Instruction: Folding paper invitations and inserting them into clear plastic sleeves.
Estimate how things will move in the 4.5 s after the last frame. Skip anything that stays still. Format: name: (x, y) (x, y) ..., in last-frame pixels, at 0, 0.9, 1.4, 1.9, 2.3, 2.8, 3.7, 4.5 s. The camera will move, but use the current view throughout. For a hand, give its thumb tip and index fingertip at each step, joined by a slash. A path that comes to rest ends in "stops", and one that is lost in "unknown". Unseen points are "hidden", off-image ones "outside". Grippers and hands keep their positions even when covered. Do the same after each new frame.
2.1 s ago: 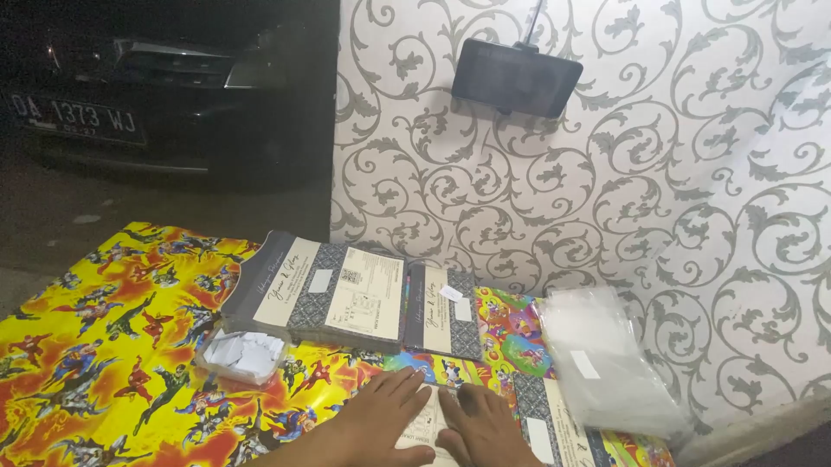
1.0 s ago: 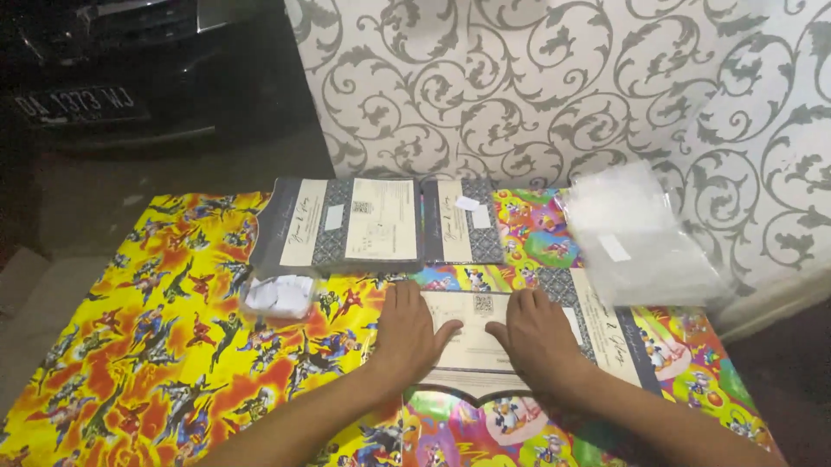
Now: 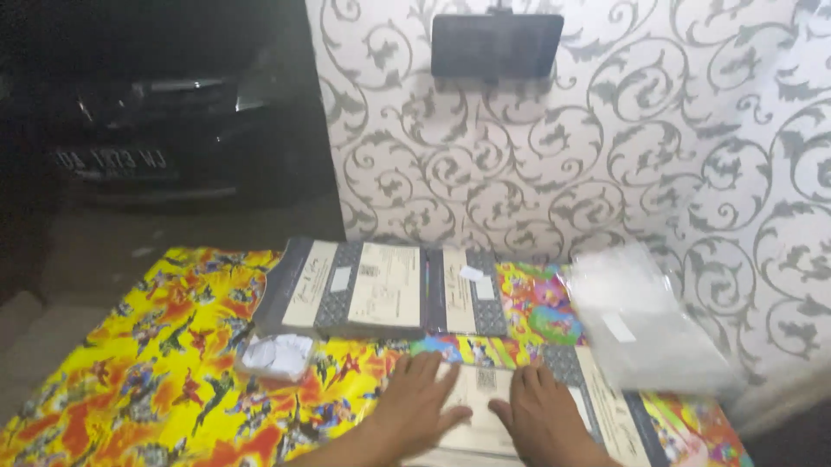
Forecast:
left hand: (472, 408)/(458, 363) (477, 415)/(450, 363) (463, 409)/(413, 382) (474, 410)/(437, 377) (474, 407)/(448, 368) (466, 409)/(426, 378) (466, 409)/(437, 368) (462, 410)/(427, 379)
right hand: (491, 406)/(520, 373) (482, 404)/(491, 385) (492, 399)/(523, 374) (479, 404)/(487, 369) (479, 399)/(482, 367) (485, 401)/(512, 379) (475, 399)/(482, 387) (490, 398)/(505, 374)

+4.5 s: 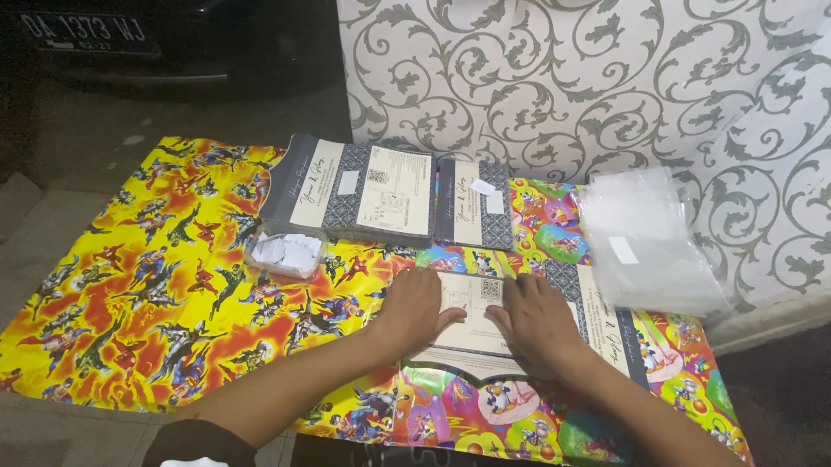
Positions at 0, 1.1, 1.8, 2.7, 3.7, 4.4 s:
navy and cream paper invitation: (467, 326) (465, 313) (465, 313) (468, 313) (467, 312) (479, 311)
left hand: (464, 314)/(431, 285) (464, 329)/(431, 282) (468, 341)/(444, 297) (467, 349)/(445, 287) (474, 343)/(448, 282) (479, 343)/(465, 284)
right hand: (491, 305)/(507, 285) (478, 347)/(470, 324) (469, 348)/(470, 331) (480, 354)/(469, 328) (471, 359)/(473, 316) (496, 360)/(485, 307)

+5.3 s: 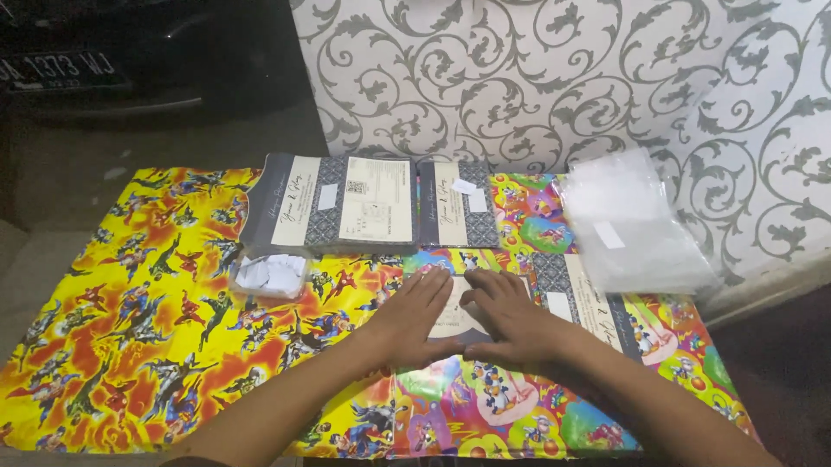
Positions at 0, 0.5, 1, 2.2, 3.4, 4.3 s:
right hand: (461, 358)/(461, 308) (476, 357)/(467, 299) (506, 362)/(487, 291) (476, 360)/(468, 293) (481, 363)/(476, 290) (464, 355)/(461, 294)

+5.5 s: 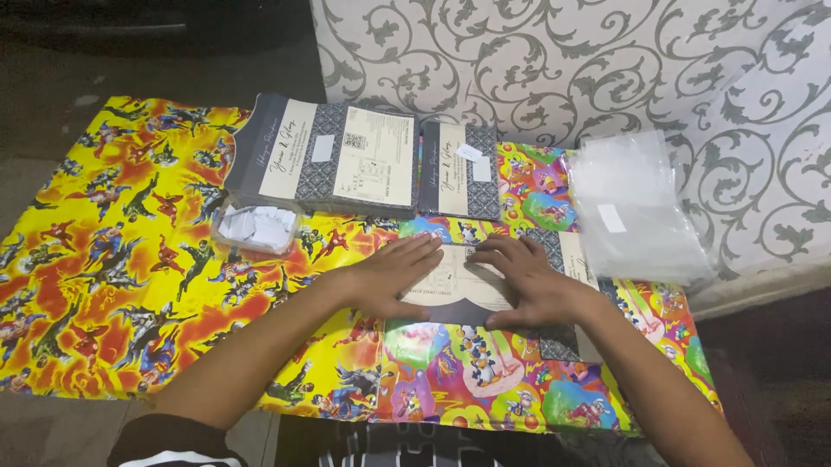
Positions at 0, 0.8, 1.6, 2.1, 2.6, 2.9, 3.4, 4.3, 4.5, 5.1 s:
left hand: (434, 318)/(445, 255) (447, 323)/(445, 258) (433, 322)/(444, 259) (466, 318)/(439, 259) (469, 304)/(433, 275) (461, 316)/(438, 260) stops
right hand: (479, 327)/(470, 260) (482, 334)/(472, 261) (507, 331)/(486, 258) (454, 325)/(451, 262) (504, 326)/(477, 252) (452, 327)/(448, 258) (496, 333)/(483, 249) (495, 336)/(497, 255) (459, 331)/(463, 259) (458, 329)/(457, 259)

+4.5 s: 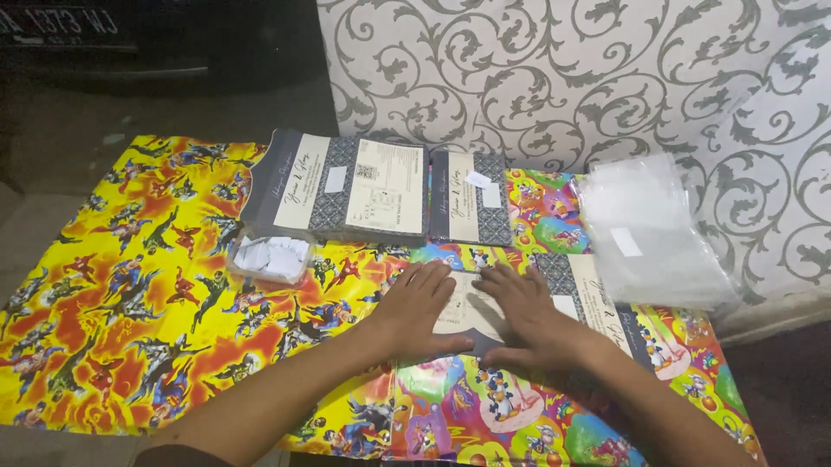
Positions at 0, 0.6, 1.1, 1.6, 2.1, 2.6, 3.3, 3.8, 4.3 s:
navy and cream paper invitation: (467, 314) (468, 313) (469, 315) (471, 316) (470, 314) (470, 315) (471, 314) (472, 314) (475, 276)
left hand: (474, 345)/(450, 289) (474, 345)/(449, 289) (474, 346)/(450, 290) (473, 344)/(450, 291) (473, 345)/(450, 290) (470, 345)/(452, 288) (427, 346)/(438, 273) (429, 346)/(442, 271) (428, 311)/(451, 254)
right hand: (474, 364)/(476, 288) (473, 362)/(469, 288) (486, 362)/(483, 285) (515, 364)/(503, 293) (498, 355)/(486, 291) (528, 360)/(505, 292) (525, 360)/(502, 289) (505, 357)/(496, 277) (529, 300)/(510, 248)

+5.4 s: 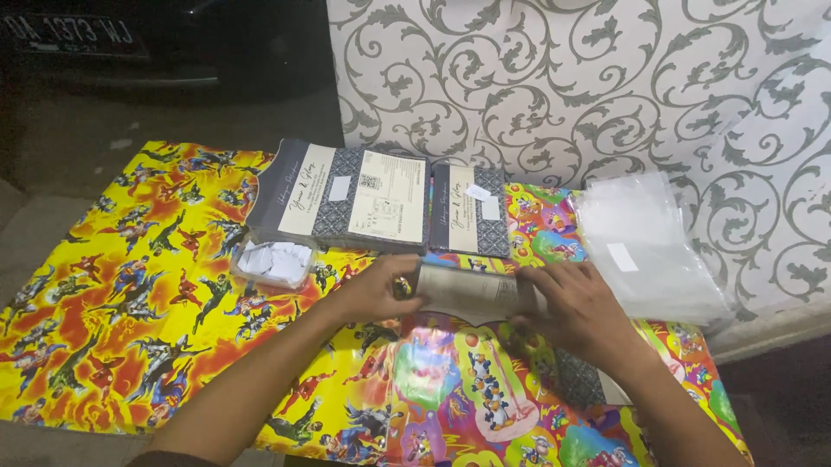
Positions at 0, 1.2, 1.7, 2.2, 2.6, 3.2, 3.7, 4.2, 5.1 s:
navy and cream paper invitation: (475, 293) (466, 330) stops
left hand: (429, 304)/(430, 291) (450, 368)/(450, 309) (458, 367)/(452, 303) (458, 365)/(453, 306) (458, 367)/(455, 302) (454, 366)/(450, 307) (447, 369)/(455, 307) stops
right hand: (518, 320)/(517, 270) (471, 369)/(462, 305) (478, 372)/(469, 306) (499, 382)/(484, 304) (471, 376)/(462, 303) (477, 372)/(465, 298) (494, 376)/(480, 305) (495, 380)/(475, 309) (512, 381)/(491, 309)

